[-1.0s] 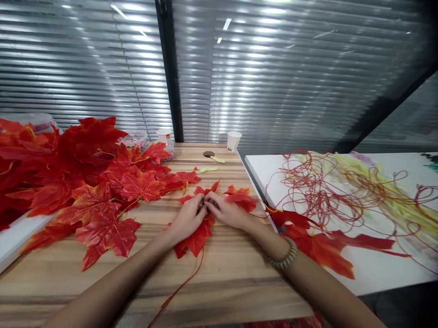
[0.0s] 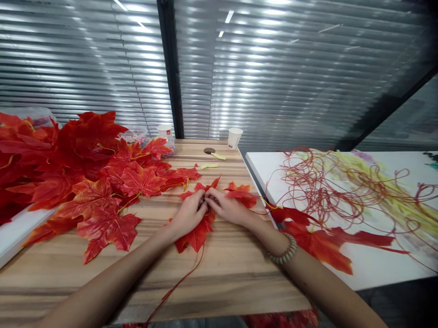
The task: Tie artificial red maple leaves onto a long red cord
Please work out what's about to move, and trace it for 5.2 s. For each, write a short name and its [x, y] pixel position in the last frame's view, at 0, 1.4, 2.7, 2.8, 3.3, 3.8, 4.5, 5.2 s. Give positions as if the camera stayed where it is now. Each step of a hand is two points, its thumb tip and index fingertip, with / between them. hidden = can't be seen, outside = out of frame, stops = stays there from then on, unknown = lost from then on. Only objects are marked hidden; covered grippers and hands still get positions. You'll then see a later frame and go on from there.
red maple leaf sprig: [201, 221] [201, 221] [198, 210] [198, 208] [196, 202] [197, 201] [204, 205] [201, 206]
long red cord: [193, 270] [190, 266] [180, 259] [180, 257] [187, 247] [190, 244] [181, 252] [174, 256]
left hand: [205, 204]/[207, 206] [209, 199]/[212, 198] [206, 190]/[200, 187] [203, 187]/[197, 186] [197, 182]/[189, 190] [189, 179]/[189, 170] [206, 188]/[210, 193] [207, 188]/[210, 192]
right hand: [208, 203]/[205, 202] [210, 199]/[204, 198] [211, 191]/[207, 191] [212, 191]/[207, 191] [219, 186]/[213, 185] [223, 184]/[217, 179] [218, 183]/[224, 162] [216, 188]/[211, 192]

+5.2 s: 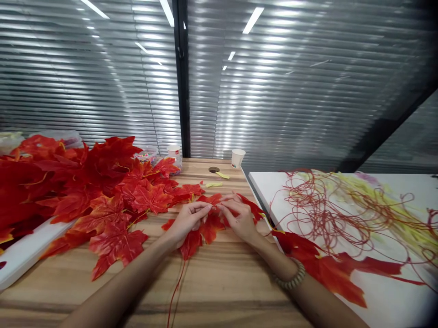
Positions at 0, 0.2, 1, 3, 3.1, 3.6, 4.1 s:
red maple leaf sprig: [207, 225] [209, 223] [208, 216] [212, 220] [213, 223] [207, 223] [210, 212]
red maple leaf sprig: [326, 264] [326, 264] [338, 281] hidden hidden hidden hidden
long red cord: [181, 275] [177, 273] [224, 228] [188, 271] [189, 273] [187, 274] [196, 264]
left hand: [213, 207]/[216, 211] [213, 206]/[220, 214] [206, 242]/[218, 234] [212, 206]/[209, 217] [214, 210]/[213, 218] [205, 201]/[207, 207] [215, 214]/[223, 218]
right hand: [222, 207]/[217, 211] [228, 204]/[222, 206] [315, 173]/[305, 182] [330, 304]/[320, 280] [251, 248]/[240, 221] [217, 201]/[220, 215] [237, 195]/[236, 209]

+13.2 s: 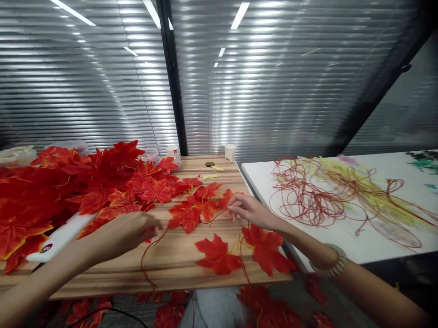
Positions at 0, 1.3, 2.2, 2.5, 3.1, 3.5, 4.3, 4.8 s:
red maple leaf sprig: [200, 206] [197, 200] [203, 199] [202, 197] [203, 198] [203, 199] [192, 186] [204, 194]
long red cord: [164, 233] [218, 247] [219, 248] [218, 246] [220, 250] stops
right hand: [227, 207]/[229, 209] [202, 198]/[201, 201] [212, 192]/[210, 190] [212, 197]/[206, 190] [200, 208]/[197, 209] [201, 207]/[202, 209] [208, 198]/[207, 203] [211, 194]/[209, 199]

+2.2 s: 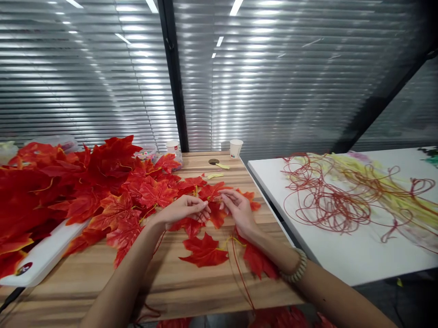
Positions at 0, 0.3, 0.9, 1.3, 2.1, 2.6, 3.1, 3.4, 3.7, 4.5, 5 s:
red maple leaf sprig: [213, 205] [212, 203] [213, 203] [212, 203] [199, 190] [214, 199] stops
left hand: [209, 205]/[211, 214] [211, 211]/[209, 217] [210, 204]/[209, 205] [204, 207]/[206, 206] [198, 188]/[199, 186] [207, 202]/[215, 196] [207, 203]/[217, 199] [206, 204]/[217, 198] [207, 204]/[217, 198] [209, 208]/[214, 203] [209, 209]/[215, 204]
right hand: [222, 196]/[219, 193] [223, 202]/[216, 195] [210, 216]/[205, 216] [210, 213]/[210, 216] [218, 203]/[216, 208] [222, 199]/[220, 205] [222, 199]/[219, 204] [222, 199]/[218, 203] [222, 199]/[218, 203] [221, 200]/[217, 205] [220, 202]/[216, 207]

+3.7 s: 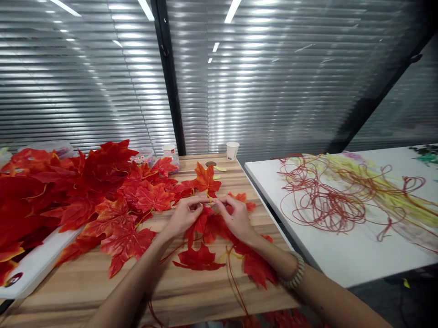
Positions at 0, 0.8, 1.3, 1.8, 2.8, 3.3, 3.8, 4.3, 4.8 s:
red maple leaf sprig: [209, 203] [207, 205] [210, 204] [212, 204] [222, 205] [232, 199] [226, 203] [222, 206] [220, 206]
long red cord: [232, 276] [233, 278] [233, 278] [233, 279] [189, 251] [195, 276] [195, 257] stops
left hand: [203, 207]/[213, 201] [205, 212]/[211, 206] [206, 212]/[212, 207] [210, 215]/[215, 206] [211, 210]/[214, 197] [204, 241]/[211, 232] [203, 206]/[205, 213] [207, 209]/[206, 211] [207, 211]/[205, 213]
right hand: [218, 202]/[214, 206] [217, 203]/[214, 208] [216, 205]/[213, 210] [215, 206]/[212, 212] [231, 191]/[228, 196] [250, 184]/[245, 192] [230, 193]/[227, 193] [229, 196]/[233, 205] [219, 205]/[215, 202]

